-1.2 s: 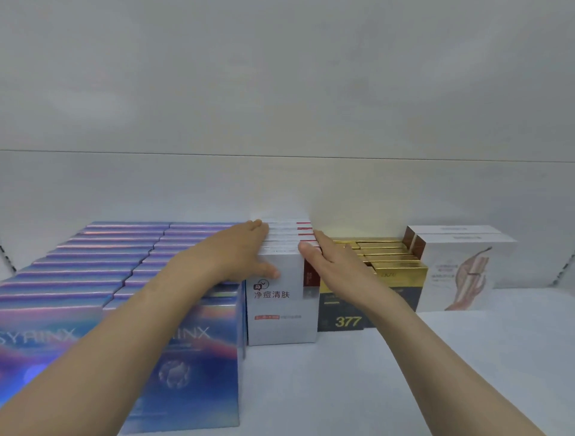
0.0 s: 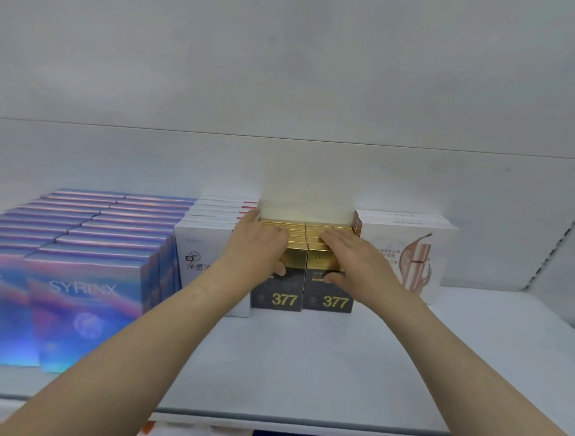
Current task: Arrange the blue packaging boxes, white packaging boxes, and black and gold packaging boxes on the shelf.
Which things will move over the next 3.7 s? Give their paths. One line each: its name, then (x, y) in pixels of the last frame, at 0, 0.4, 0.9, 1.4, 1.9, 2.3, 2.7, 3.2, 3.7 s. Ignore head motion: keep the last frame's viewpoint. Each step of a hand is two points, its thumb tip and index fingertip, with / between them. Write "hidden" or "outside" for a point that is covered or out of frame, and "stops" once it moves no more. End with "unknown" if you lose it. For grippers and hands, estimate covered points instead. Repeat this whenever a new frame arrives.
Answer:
white boxes with rose-gold bottle picture: (406, 257) (406, 257) (406, 257) (406, 257) (400, 260) (396, 260) stops
left hand: (287, 271)/(275, 244) (292, 276)/(287, 232) (311, 272)/(294, 220) (314, 274)/(295, 227) (395, 249)/(378, 203) (382, 246)/(377, 208) (379, 242)/(375, 205) (380, 239)/(377, 203) (388, 247)/(377, 204)
right hand: (322, 275)/(320, 227) (321, 275)/(320, 228) (322, 278)/(318, 228) (322, 277)/(317, 229) (415, 248)/(422, 207) (414, 263)/(422, 215) (413, 258)/(423, 214) stops

